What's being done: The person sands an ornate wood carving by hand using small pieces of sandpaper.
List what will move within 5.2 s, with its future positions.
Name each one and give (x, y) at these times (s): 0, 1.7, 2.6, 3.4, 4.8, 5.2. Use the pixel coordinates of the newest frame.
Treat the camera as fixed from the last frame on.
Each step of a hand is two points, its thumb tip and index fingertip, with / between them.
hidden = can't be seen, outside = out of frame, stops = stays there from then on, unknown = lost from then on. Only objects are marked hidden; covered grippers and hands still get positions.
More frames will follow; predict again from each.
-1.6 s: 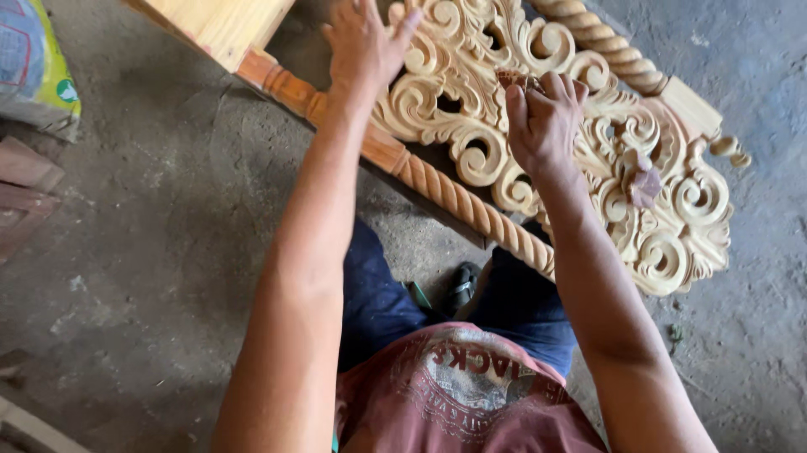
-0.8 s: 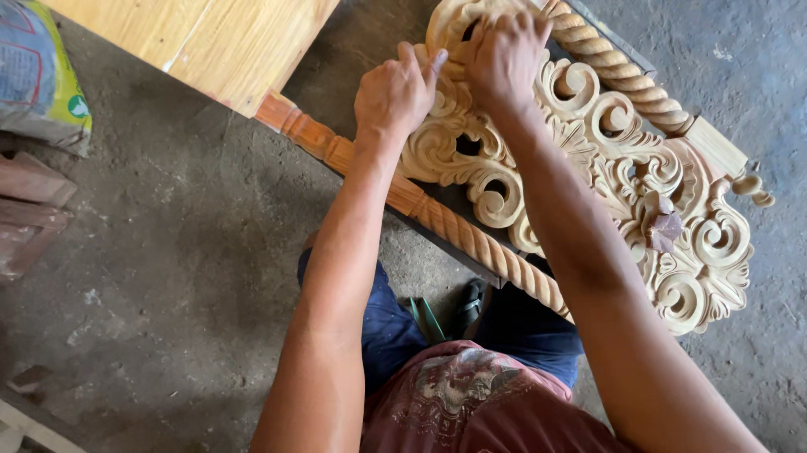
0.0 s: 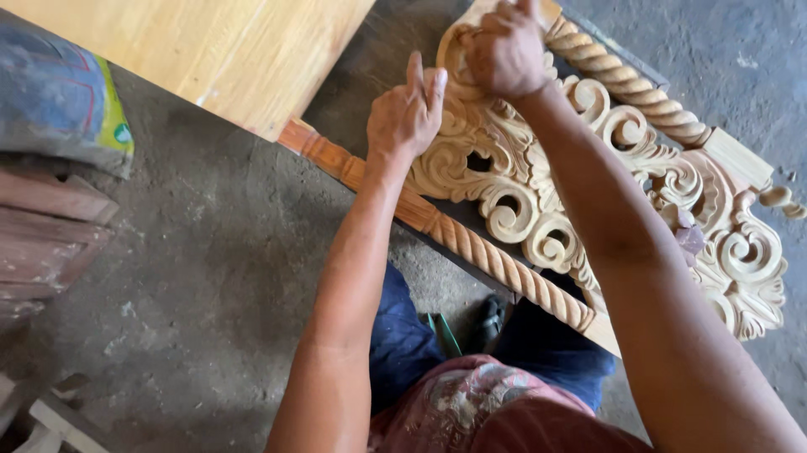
small maroon sandpaper piece: hidden hidden (587, 139) (609, 144) (584, 123) (528, 94)
left hand: (444, 77)/(415, 54) (447, 74)/(412, 53) (456, 111)/(410, 78) (458, 373)/(447, 379) unknown
right hand: (476, 35)/(484, 48) (501, 7)/(516, 30) (580, 159)/(589, 141) (598, 167)/(607, 146) (585, 150)/(591, 130) (481, 52)/(489, 75)

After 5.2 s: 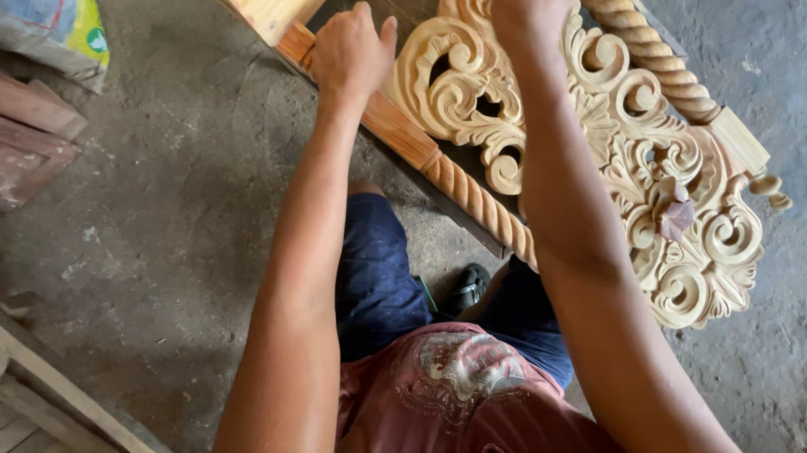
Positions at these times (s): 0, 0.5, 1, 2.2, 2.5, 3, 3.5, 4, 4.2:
small maroon sandpaper piece: (547, 46) outside hidden hidden hidden hidden hidden hidden hidden
left hand: (392, 21)/(363, 23) (391, 18)/(365, 30) (389, 13)/(366, 28) (393, 14)/(366, 19) (396, 27)/(366, 35) (397, 19)/(368, 27) (405, 18)/(378, 29) (389, 12)/(363, 28) (389, 13)/(366, 28)
right hand: outside/(508, 23) outside/(486, 24) outside/(491, 12) (451, 9)/(448, 3) outside (463, 4)/(454, 1) outside (463, 22)/(454, 23) (461, 8)/(449, 12)

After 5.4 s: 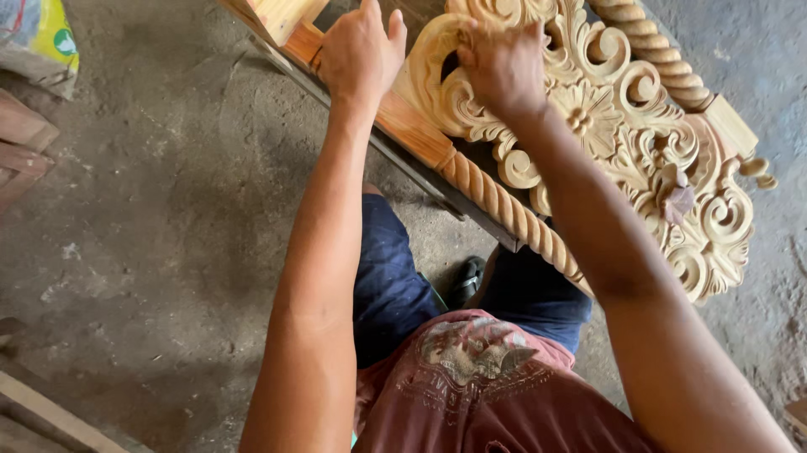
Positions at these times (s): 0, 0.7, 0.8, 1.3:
small maroon sandpaper piece: hidden (572, 110) (567, 102) (489, 83)
left hand: (400, 14)/(375, 24) (408, 18)/(382, 25) (408, 17)/(382, 27) (428, 7)/outside
right hand: (459, 47)/(490, 61) (586, 97)/(568, 121) (597, 87)/(572, 94) (479, 86)/(494, 76)

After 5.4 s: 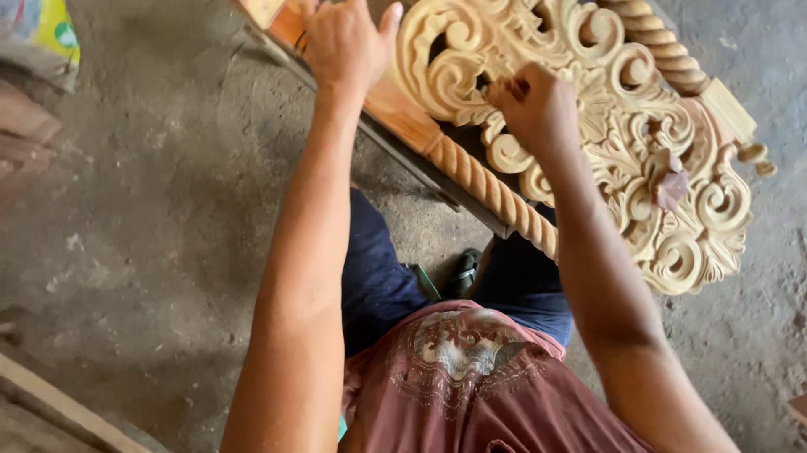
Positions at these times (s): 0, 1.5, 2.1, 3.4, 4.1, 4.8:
small maroon sandpaper piece: (514, 88) (537, 227) (523, 208) (589, 56) (587, 44) (595, 54)
left hand: (399, 6)/(361, 6) (536, 250)/(542, 211) (512, 219)/(519, 213) (595, 63)/(595, 43) (594, 54)/(582, 44) (596, 63)/(579, 68)
right hand: (498, 95)/(519, 97) (551, 215)/(544, 222) (522, 213)/(558, 205) (626, 83)/(667, 59) (617, 90)/(655, 65) (620, 89)/(654, 65)

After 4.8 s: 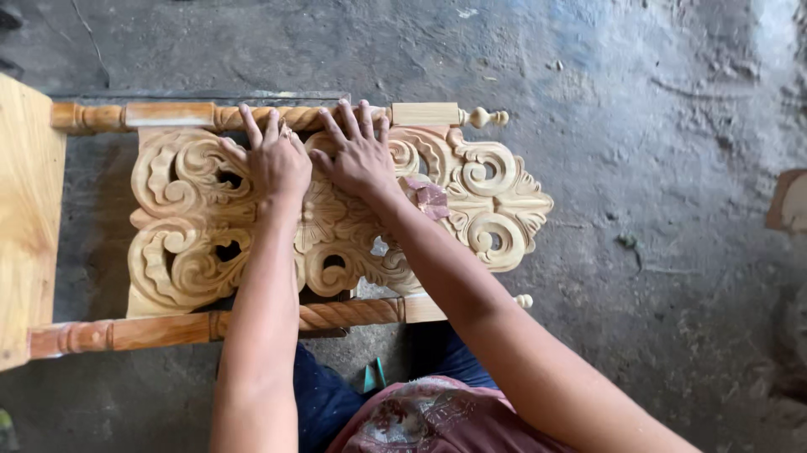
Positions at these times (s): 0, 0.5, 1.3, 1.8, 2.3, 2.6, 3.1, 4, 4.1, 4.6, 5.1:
small maroon sandpaper piece: (286, 131) hidden hidden (270, 163) (268, 142) hidden hidden (230, 266) (232, 291) (250, 330) (247, 311)
left hand: (290, 138)/(291, 145) (283, 151)/(283, 141) (271, 148)/(272, 146) (272, 153)/(270, 146) (271, 141)/(276, 153) (103, 140)/(122, 153) (155, 113)/(168, 123) (206, 268)/(221, 263) (202, 298)/(221, 290) (243, 342)/(240, 322) (248, 316)/(242, 311)
right hand: (308, 151)/(320, 106) (312, 145)/(323, 98) (304, 148)/(314, 101) (302, 142)/(311, 101) (302, 141)/(309, 100) (301, 144)/(307, 100) (301, 139)/(307, 95) (315, 143)/(320, 102) (304, 159)/(313, 122) (262, 331)/(257, 324) (252, 313)/(256, 304)

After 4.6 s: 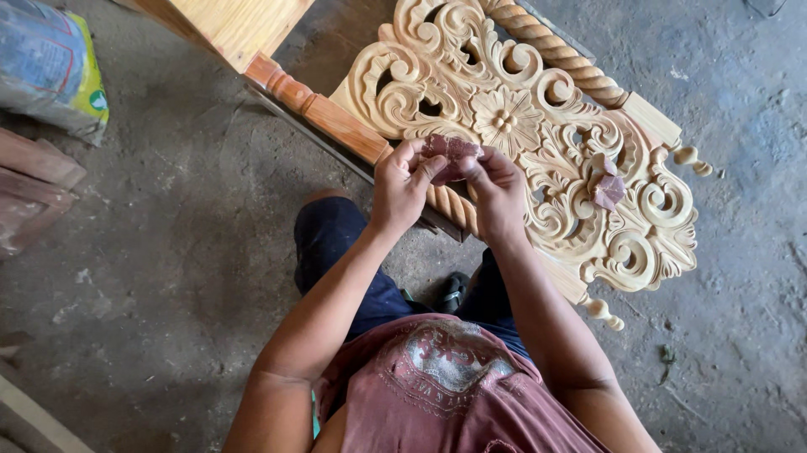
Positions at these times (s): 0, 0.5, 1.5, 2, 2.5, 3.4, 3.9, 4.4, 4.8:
small maroon sandpaper piece: (450, 155) (461, 140) hidden hidden hidden hidden hidden hidden hidden
left hand: (443, 158)/(444, 145) (463, 142)/(464, 134) (422, 24)/(381, 35) (421, 22)/(382, 35) (424, 21)/(385, 35) stops
right hand: (462, 161)/(455, 156) (462, 144)/(464, 142) outside outside outside outside outside outside outside

